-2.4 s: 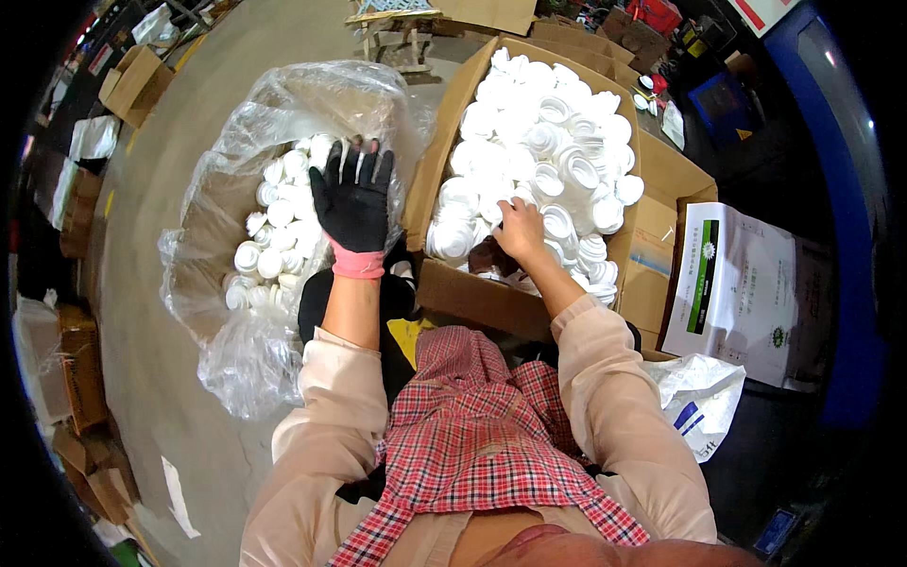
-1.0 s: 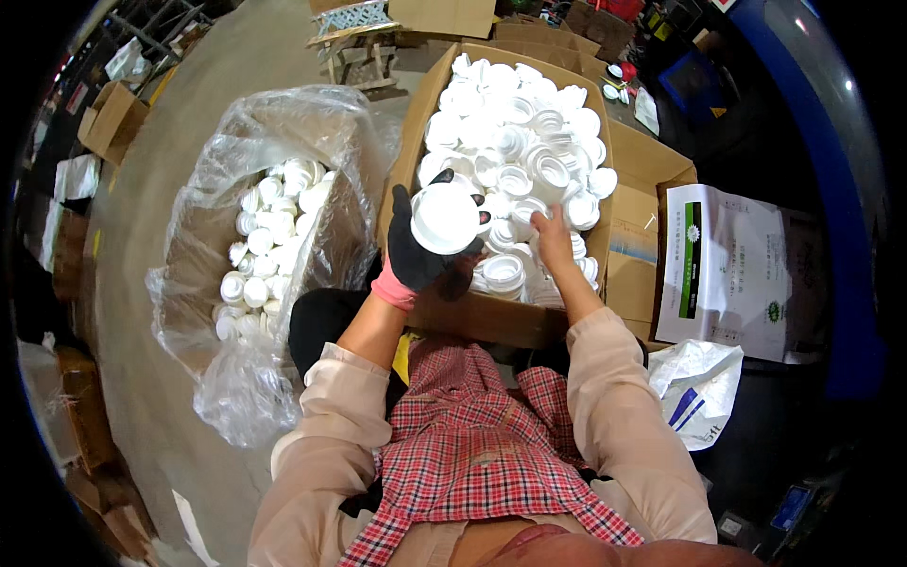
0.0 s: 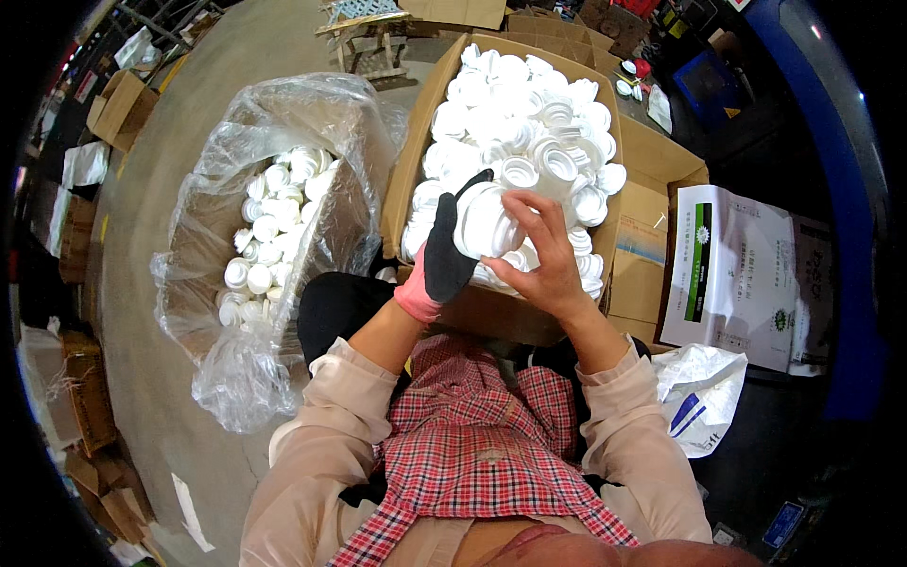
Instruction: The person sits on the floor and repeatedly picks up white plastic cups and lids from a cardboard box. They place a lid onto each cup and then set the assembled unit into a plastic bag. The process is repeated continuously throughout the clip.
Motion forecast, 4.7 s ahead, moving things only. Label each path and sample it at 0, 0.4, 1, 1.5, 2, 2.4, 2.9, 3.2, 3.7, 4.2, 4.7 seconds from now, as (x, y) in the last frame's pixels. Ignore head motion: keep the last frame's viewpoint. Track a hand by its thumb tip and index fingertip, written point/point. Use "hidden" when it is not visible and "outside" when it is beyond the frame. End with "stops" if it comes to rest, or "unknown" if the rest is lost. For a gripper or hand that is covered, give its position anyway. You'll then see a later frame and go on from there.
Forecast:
white round plastic lid: (473, 220) (473, 220) (497, 234) (502, 218) (470, 225) (458, 229) hidden hidden hidden hidden hidden
white ribbed plastic cup: (497, 224) (495, 223) (515, 239) (513, 220) (483, 229) (469, 232) hidden hidden hidden hidden hidden
pair of white lids on a sprue: hidden hidden hidden hidden hidden hidden hidden (617, 318) (570, 311) (595, 298) (536, 200)
left hand: (480, 221)/(488, 181) (492, 235)/(483, 181) (513, 252)/(507, 197) (486, 233)/(487, 206) (450, 206)/(471, 197) (443, 225)/(453, 206) (404, 203)/(428, 190) (489, 256)/(494, 241) (498, 246)/(501, 248) (504, 250)/(510, 246) (459, 234)/(466, 201)
right hand: (494, 260)/(507, 201) (495, 260)/(505, 200) (540, 205)/(520, 198) (577, 178)/(527, 183) (478, 272)/(490, 196) (469, 272)/(480, 198) (602, 230)/(602, 208) (665, 256)/(667, 253) (570, 313)/(581, 308) (602, 296)/(609, 288) (576, 183)/(572, 175)

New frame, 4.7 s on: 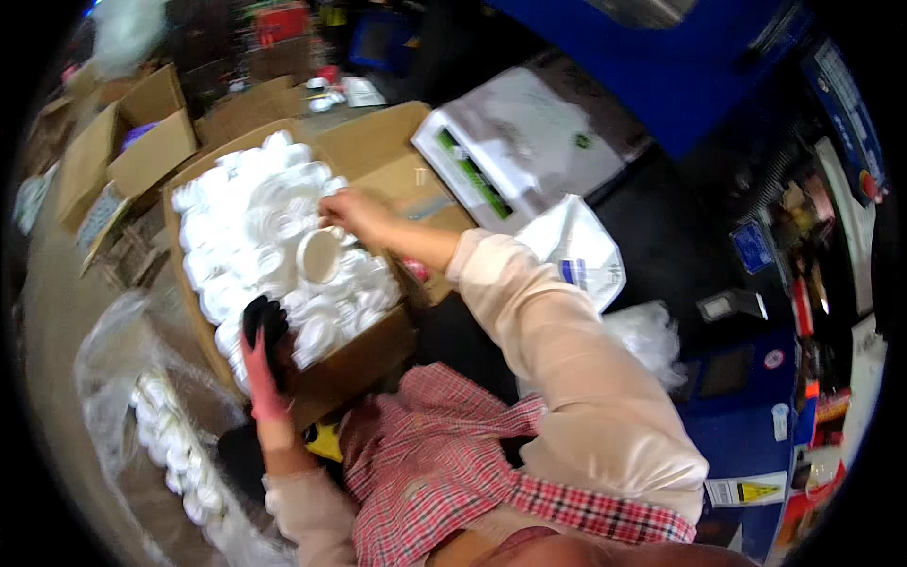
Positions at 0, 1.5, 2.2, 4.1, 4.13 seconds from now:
brown rag: (315, 335) (315, 335) (314, 283) (312, 327) (318, 315)
white round plastic lid: hidden (242, 296) (236, 298) (277, 294) (281, 296)
left hand: (281, 326)/(270, 298) (204, 294)/(239, 270) (224, 296)/(237, 270) (238, 292)/(273, 268) (238, 290)/(275, 267)
right hand: (345, 216)/(339, 212) (355, 318)/(356, 303) (297, 286)/(288, 258) (318, 320)/(304, 313) (319, 317)/(305, 310)

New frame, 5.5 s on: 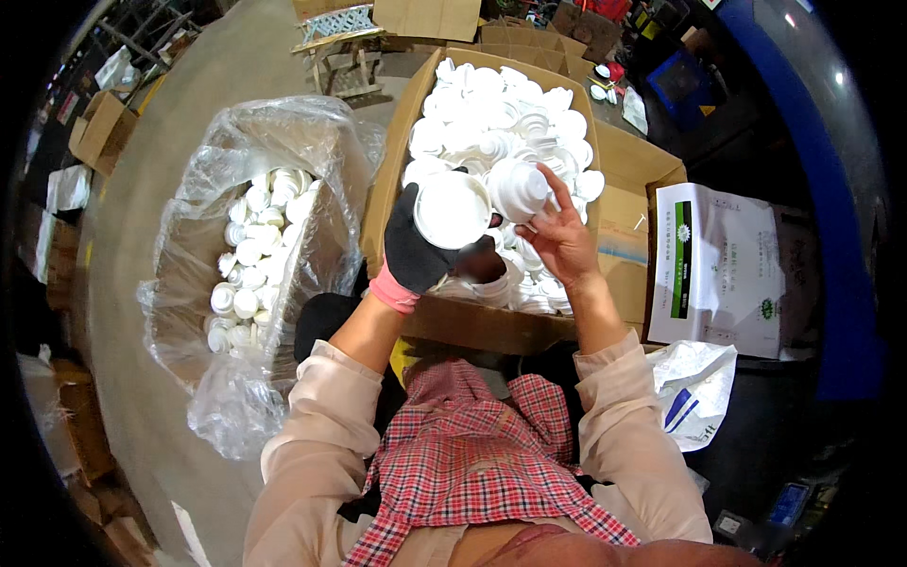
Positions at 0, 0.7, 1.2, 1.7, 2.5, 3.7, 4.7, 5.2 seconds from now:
white round plastic lid: (452, 210) (476, 228) (475, 232) (474, 232) (493, 224) (465, 250) hidden hidden
white ribbed plastic cup: (519, 190) (502, 228) (496, 232) (494, 232) (505, 226) (477, 253) hidden hidden
white round plastic lid: hidden hidden hidden hidden hidden hidden (423, 235) (451, 234)
left hand: (484, 243)/(467, 191) (492, 255)/(480, 196) (492, 255)/(489, 201) (486, 244)/(486, 205) (468, 223)/(484, 218) (464, 240)/(472, 222) (427, 234)/(439, 208) (479, 258)/(465, 208)
right hand: (536, 219)/(545, 167) (502, 264)/(506, 205) (490, 261)/(506, 204) (486, 262)/(501, 205) (551, 194)/(512, 188) (469, 297)/(485, 219) (502, 227)/(505, 210) (522, 229)/(532, 224)

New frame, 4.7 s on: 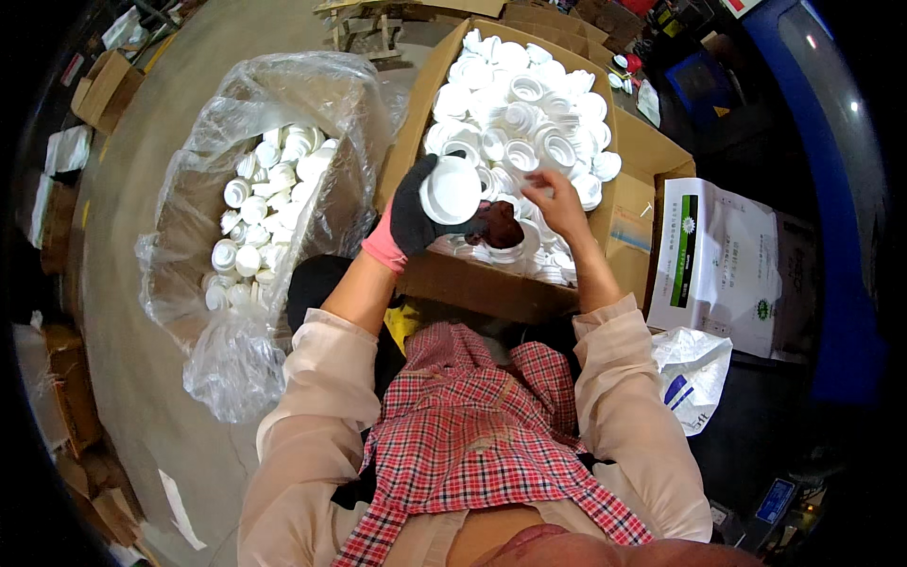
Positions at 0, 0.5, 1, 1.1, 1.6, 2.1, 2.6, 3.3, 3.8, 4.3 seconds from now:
white round plastic lid: (451, 191) (481, 192) (502, 181) (503, 192) (495, 191) (498, 189) (499, 188) (527, 205) (509, 200) (451, 170)
white ribbed plastic cup: hidden (529, 195) (558, 191) (531, 197) (517, 194) (518, 194) (517, 193) (537, 208) (519, 205) (459, 163)
left hand: (456, 190)/(469, 167) (507, 218)/(496, 169) (499, 187)/(503, 155) (502, 200)/(509, 159) (515, 214)/(507, 159) (514, 209)/(508, 157) (517, 207)/(512, 159) (518, 207)/(514, 191) (494, 180)/(510, 175) (433, 171)/(430, 147)
right hand: (523, 195)/(527, 179) (545, 197)/(555, 194) (546, 222)/(566, 166) (527, 231)/(547, 174) (507, 230)/(534, 175) (509, 231)/(530, 178) (509, 232)/(528, 180) (577, 164)/(540, 172) (508, 248)/(532, 172) (509, 220)/(525, 168)

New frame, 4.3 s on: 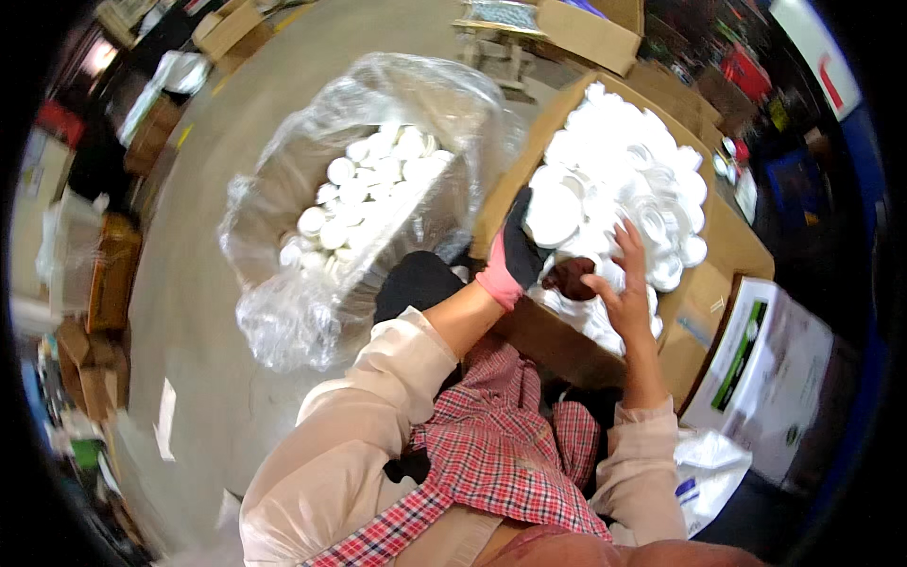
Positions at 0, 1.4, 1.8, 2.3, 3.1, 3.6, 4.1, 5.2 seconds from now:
brown rag: (571, 278) (571, 278) (571, 278) (571, 278) (571, 278) (571, 278) (588, 284) (578, 275)
left hand: (535, 210)/(538, 187) (340, 362)/(336, 352) (313, 378)/(313, 363) (286, 383)/(292, 378) (222, 264)/(221, 253) (564, 251)/(573, 230) (582, 284)/(585, 258) (575, 275)/(573, 251)
right hand: (590, 277)/(617, 233) (549, 316)/(553, 289) (551, 315)/(556, 289) (573, 311)/(576, 299) (545, 322)/(551, 308) (551, 323)/(557, 312) (634, 233)/(659, 217) (663, 241)/(673, 240)

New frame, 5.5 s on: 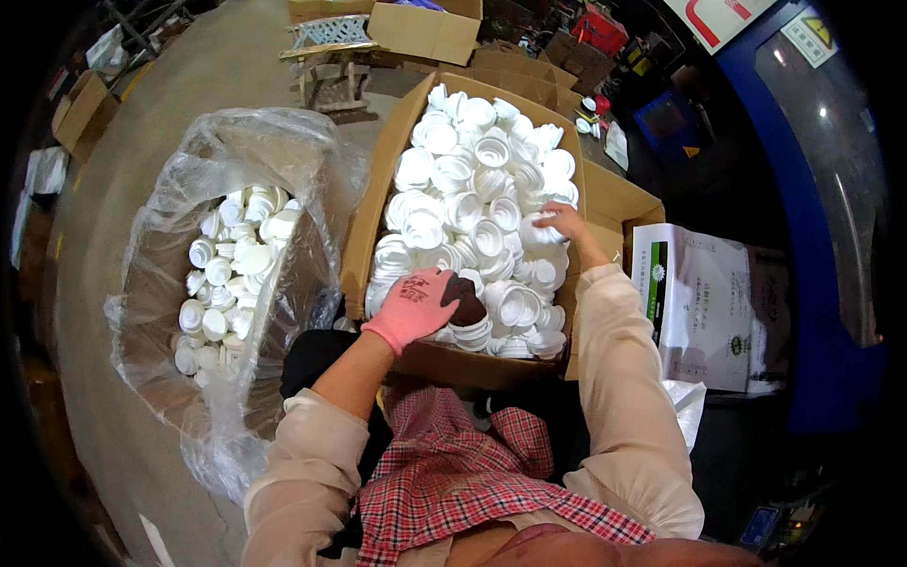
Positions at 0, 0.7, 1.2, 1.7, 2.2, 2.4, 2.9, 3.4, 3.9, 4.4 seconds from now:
white ribbed plastic cup: hidden hidden (496, 274) (490, 292) (490, 292) (487, 289) (487, 289) (487, 289) (487, 289) hidden
pair of white lids on a sprue: hidden hidden hidden hidden (589, 303) (589, 303) (589, 303) (589, 302) (611, 264) (498, 282)
left hand: (450, 305)/(440, 278) (465, 332)/(459, 304) (461, 335)/(459, 297) (462, 333)/(459, 302) (445, 331)/(446, 299) (435, 333)/(436, 301) (430, 333)/(434, 302) (440, 335)/(443, 304) (482, 334)/(489, 275) (454, 338)/(459, 275)
right hand: (528, 227)/(534, 216) (496, 334)/(493, 303) (493, 304)/(499, 275) (492, 303)/(497, 274) (493, 309)/(499, 278) (558, 292)/(563, 270) (565, 325)/(568, 322) (585, 306)/(591, 302) (627, 282)/(629, 268) (547, 254)/(526, 249)

